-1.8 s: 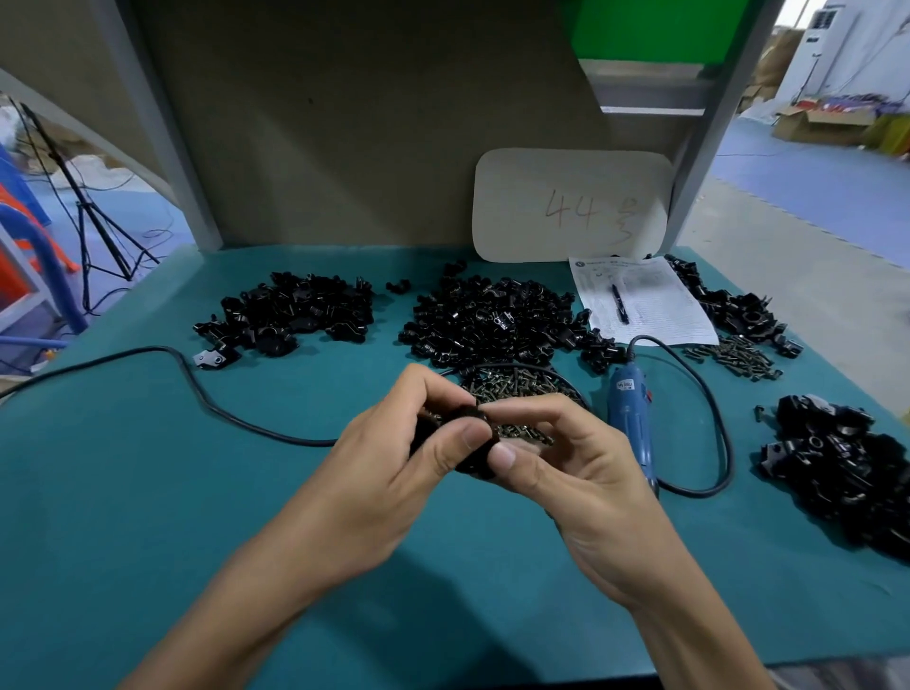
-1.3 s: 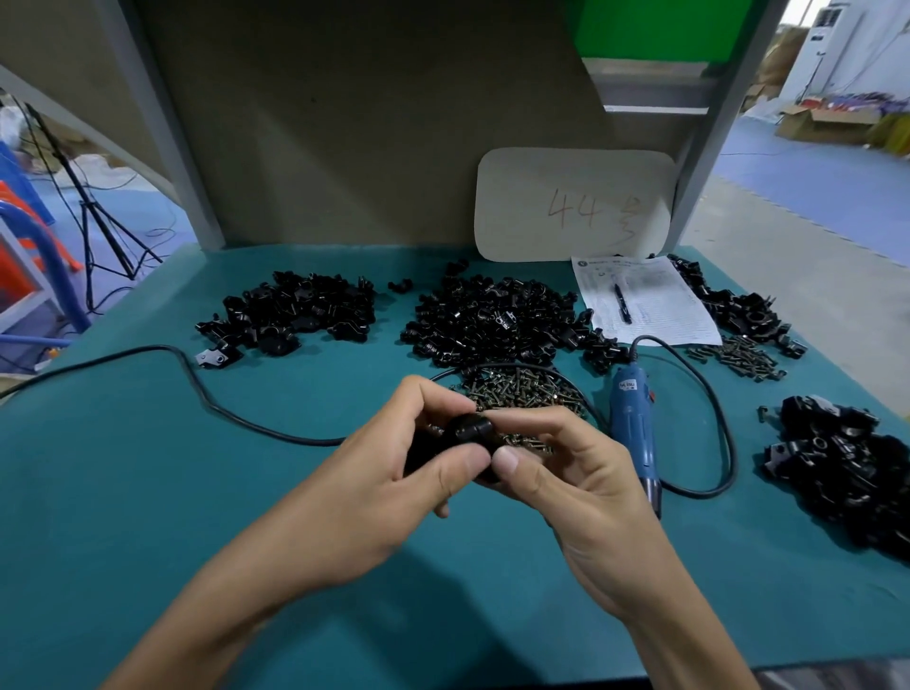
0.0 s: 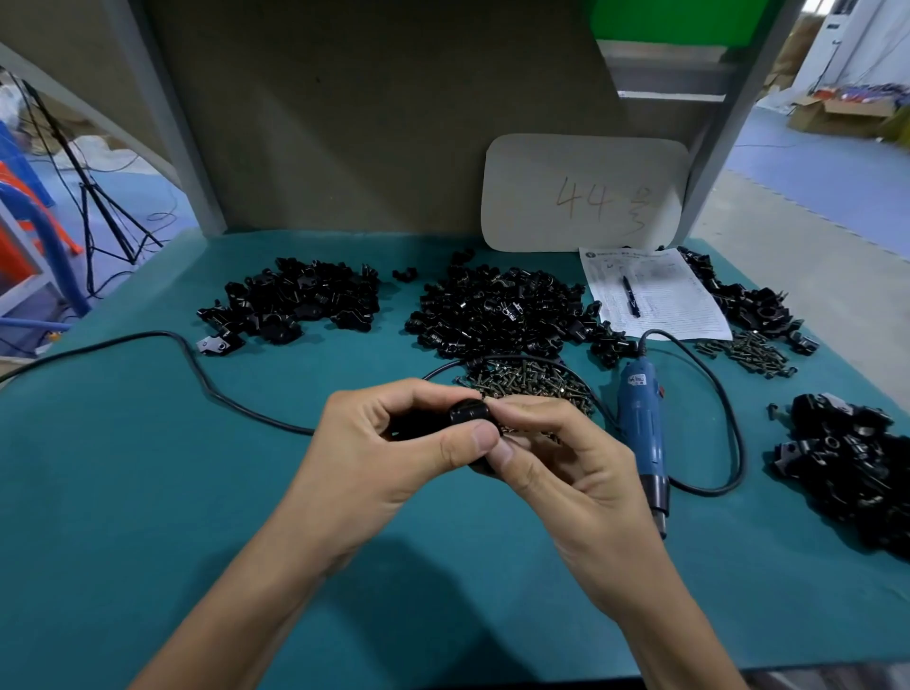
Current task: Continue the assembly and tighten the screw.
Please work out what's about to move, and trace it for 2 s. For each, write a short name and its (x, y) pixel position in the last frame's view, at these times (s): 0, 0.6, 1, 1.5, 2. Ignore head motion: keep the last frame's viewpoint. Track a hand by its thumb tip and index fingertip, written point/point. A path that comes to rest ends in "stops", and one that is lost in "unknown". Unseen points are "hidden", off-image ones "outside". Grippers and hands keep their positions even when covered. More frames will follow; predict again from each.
black plastic hinged assembly: (451, 425) (408, 399) (410, 404) (414, 408) (430, 411)
dark metal screw: hidden hidden (545, 388) (528, 417) (486, 405)
left hand: (492, 432)/(489, 398) (444, 398)/(439, 378) (452, 410)/(440, 385) (457, 417)/(445, 391) (478, 426)/(460, 389)
right hand: (500, 450)/(485, 416) (548, 414)/(544, 414) (555, 371)/(540, 369) (537, 425)/(529, 409) (510, 398)/(492, 376)

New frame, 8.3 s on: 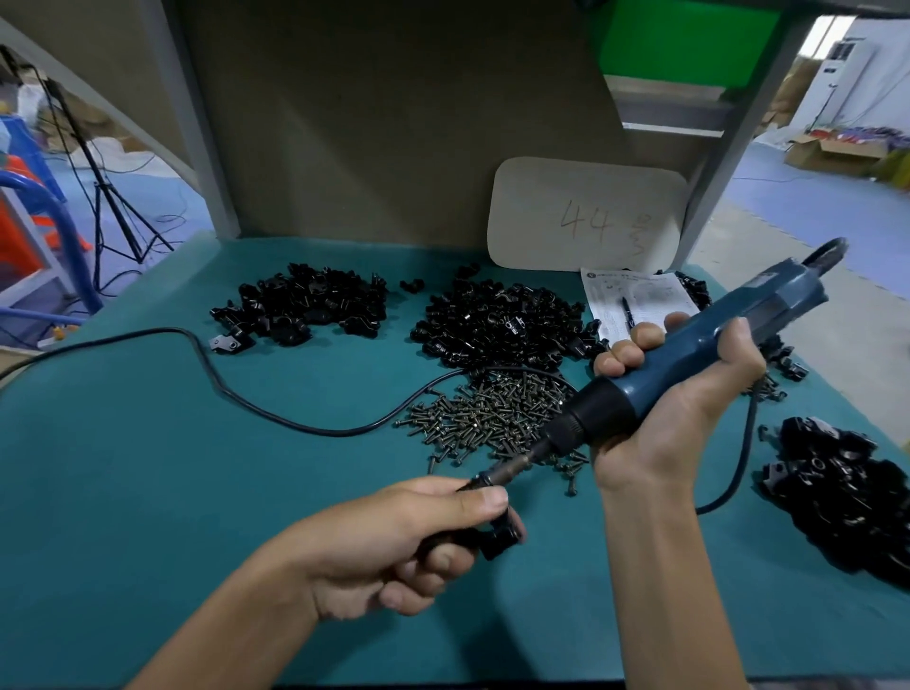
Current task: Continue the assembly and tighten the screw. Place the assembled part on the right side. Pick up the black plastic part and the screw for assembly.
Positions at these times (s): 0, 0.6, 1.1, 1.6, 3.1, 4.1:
blue electric screwdriver: hidden hidden (654, 430) (637, 450) stops
black plastic hinged assembly: (476, 526) (473, 477) (439, 445) (501, 436) hidden hidden
left hand: (514, 492)/(521, 529) (514, 491)/(474, 501) (474, 446)/(460, 470) (516, 449)/(519, 410) (339, 361)/(304, 339) (294, 364)/(286, 333)

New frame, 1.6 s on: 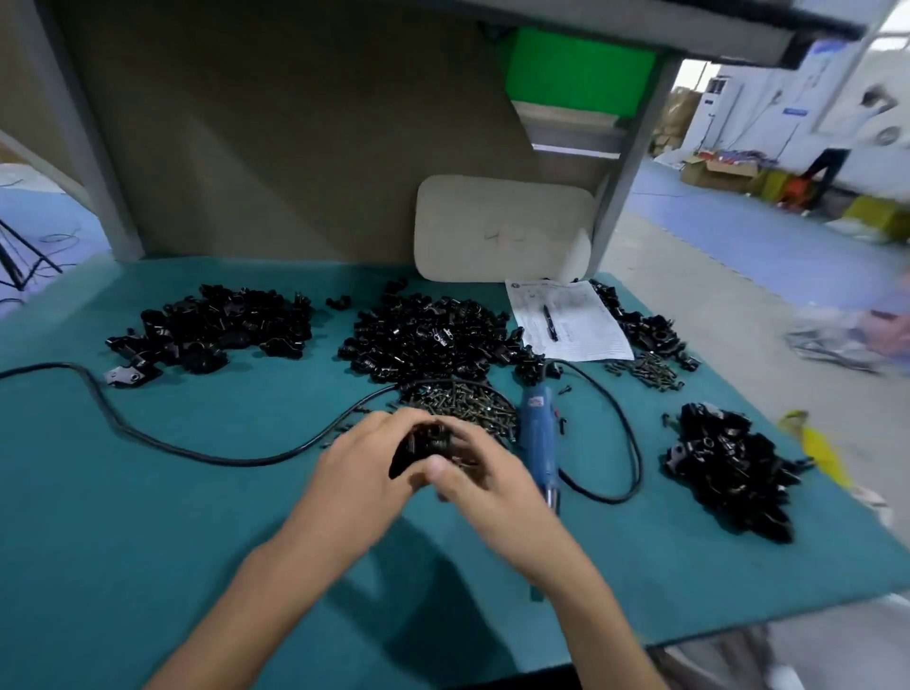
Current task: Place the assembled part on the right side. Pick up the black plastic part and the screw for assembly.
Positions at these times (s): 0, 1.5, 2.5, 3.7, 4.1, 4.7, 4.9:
black plastic bracket: hidden hidden (216, 362) (314, 360) (341, 338) (401, 422) (376, 420)
small black plastic socket: hidden hidden hidden hidden (457, 325) (508, 430) (497, 444)
left hand: (437, 458)/(438, 420) (259, 385)/(218, 365) (209, 392)/(198, 360) (324, 332)/(339, 338) (355, 344)/(375, 324) (436, 453)/(405, 409) (396, 423)/(408, 399)
right hand: (429, 459)/(427, 421) (465, 371)/(471, 338) (462, 363)/(462, 368) (432, 334)/(432, 334) (466, 308)/(444, 302) (510, 423)/(488, 404) (480, 455)/(480, 430)

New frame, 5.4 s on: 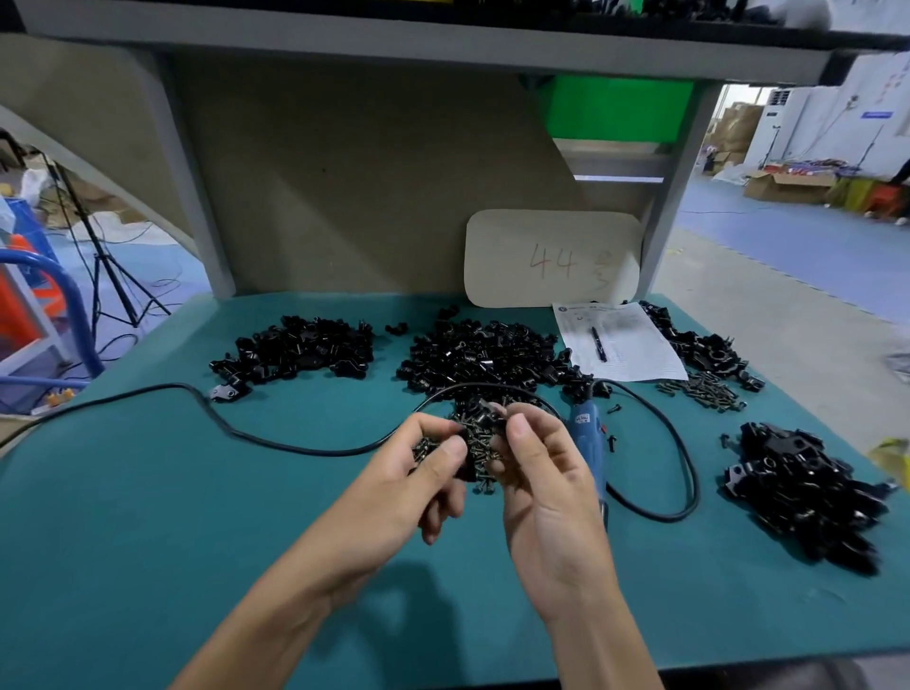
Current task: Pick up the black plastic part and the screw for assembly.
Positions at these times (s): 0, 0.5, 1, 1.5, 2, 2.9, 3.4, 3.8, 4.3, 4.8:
black plastic bracket: (448, 455) (446, 449) (452, 437) (453, 439) (452, 440) (426, 436) (386, 407) (380, 397) (402, 407) (415, 410)
small black plastic socket: (502, 425) (464, 427) (480, 411) (481, 413) (476, 416) (448, 413) (402, 385) (394, 375) (417, 386) (430, 389)
dark metal screw: hidden hidden hidden hidden hidden hidden hidden hidden (475, 382) (447, 393)
left hand: (467, 434)/(467, 442) (465, 447)/(472, 437) (475, 434)/(479, 388) (486, 435)/(482, 396) (482, 437)/(480, 400) (453, 433)/(453, 405) (402, 403)/(402, 385) (393, 391)/(394, 375) (415, 406)/(412, 386) (428, 410)/(424, 389)
right hand: (511, 426)/(506, 410) (484, 448)/(468, 412) (500, 432)/(490, 394) (502, 443)/(488, 406) (499, 437)/(488, 406) (467, 440)/(458, 413) (487, 423)/(484, 406) (487, 405)/(486, 408) (487, 380)/(473, 376) (465, 390)/(454, 382)

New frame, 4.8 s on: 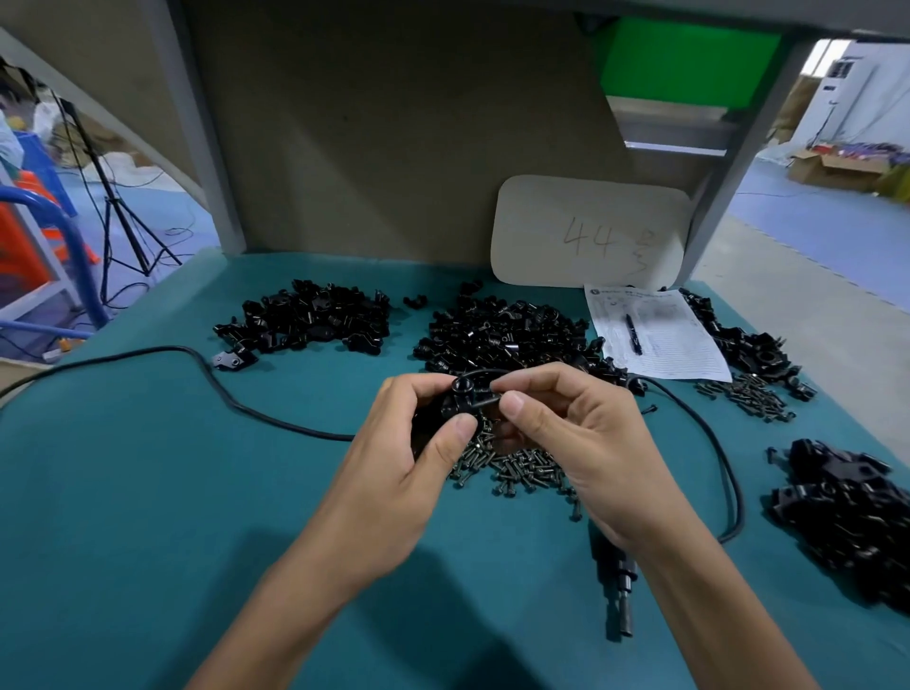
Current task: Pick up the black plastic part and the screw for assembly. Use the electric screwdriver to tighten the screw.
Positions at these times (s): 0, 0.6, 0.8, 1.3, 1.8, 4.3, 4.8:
blue electric screwdriver: (617, 505) (617, 505) (617, 505) (617, 505) (622, 484) (679, 378) (667, 381)
black plastic bracket: (444, 417) (456, 425) (459, 426) (463, 425) (460, 427) (477, 437) (466, 442)
small black plastic socket: (464, 393) (478, 403) (482, 404) (488, 406) (483, 408) (492, 417) (480, 424)
dark metal screw: (485, 401) (494, 413) (495, 416) hidden hidden hidden hidden
left hand: (461, 419)/(456, 391) (478, 428)/(473, 398) (482, 430)/(476, 397) (487, 431)/(480, 393) (482, 435)/(478, 400) (504, 439)/(491, 412) (492, 442)/(479, 420)
right hand: (507, 400)/(495, 389) (507, 422)/(496, 402) (507, 422)/(496, 413) (507, 398)/(531, 452) (583, 471)/(630, 440) (692, 325)/(695, 341) (682, 323)/(687, 340)

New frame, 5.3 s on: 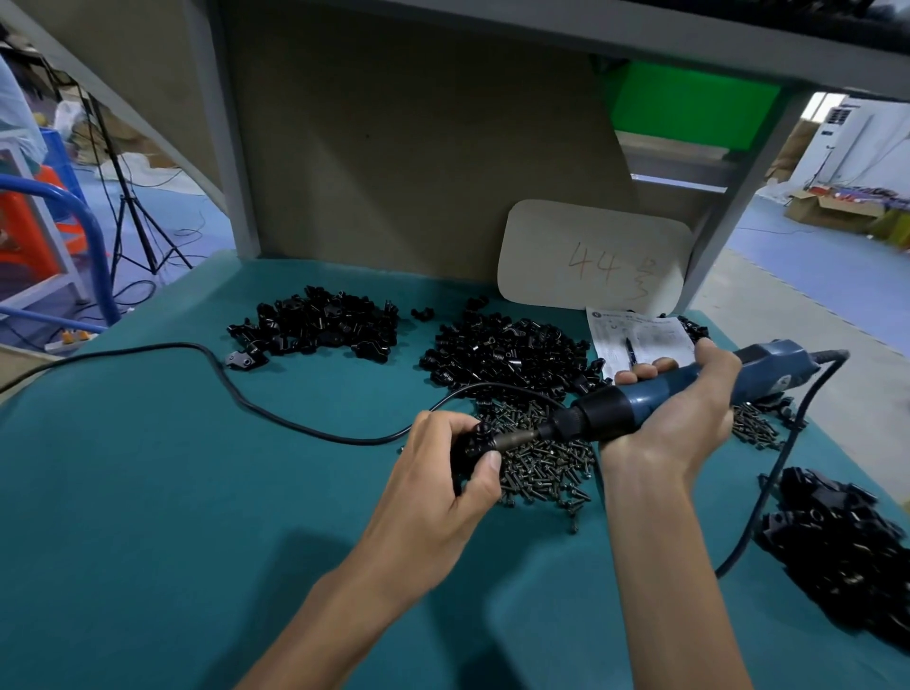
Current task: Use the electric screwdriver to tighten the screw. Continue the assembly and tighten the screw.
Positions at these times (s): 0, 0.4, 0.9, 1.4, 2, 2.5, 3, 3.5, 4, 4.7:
blue electric screwdriver: (663, 394) (751, 396) (668, 508) stops
black plastic bracket: (469, 451) (410, 444) (428, 450) (460, 510) (438, 462) (440, 453) (459, 452) (464, 451) (480, 456) (489, 464)
small black plastic socket: (482, 434) (482, 450) (482, 469) (482, 486) (467, 479) (472, 470) (484, 474) hidden hidden hidden
dark metal screw: hidden hidden hidden hidden hidden hidden (495, 434) (494, 438) (508, 444) (520, 446)
left hand: (494, 456)/(483, 441) (403, 421)/(417, 438) (433, 428)/(447, 437) (469, 440)/(483, 489) (458, 446)/(454, 449) (463, 439)/(457, 439) (486, 449)/(460, 437) (493, 448)/(476, 433) (511, 455)/(492, 448) (524, 468)/(507, 456)
right hand: (696, 339)/(680, 352) (747, 335)/(770, 362) (635, 487)/(684, 490) (502, 505)/(487, 471) (547, 438)/(543, 435) (548, 428)/(552, 433) (510, 435)/(495, 437) (501, 432)/(498, 443) (511, 429)/(530, 471) (533, 431)/(558, 493)

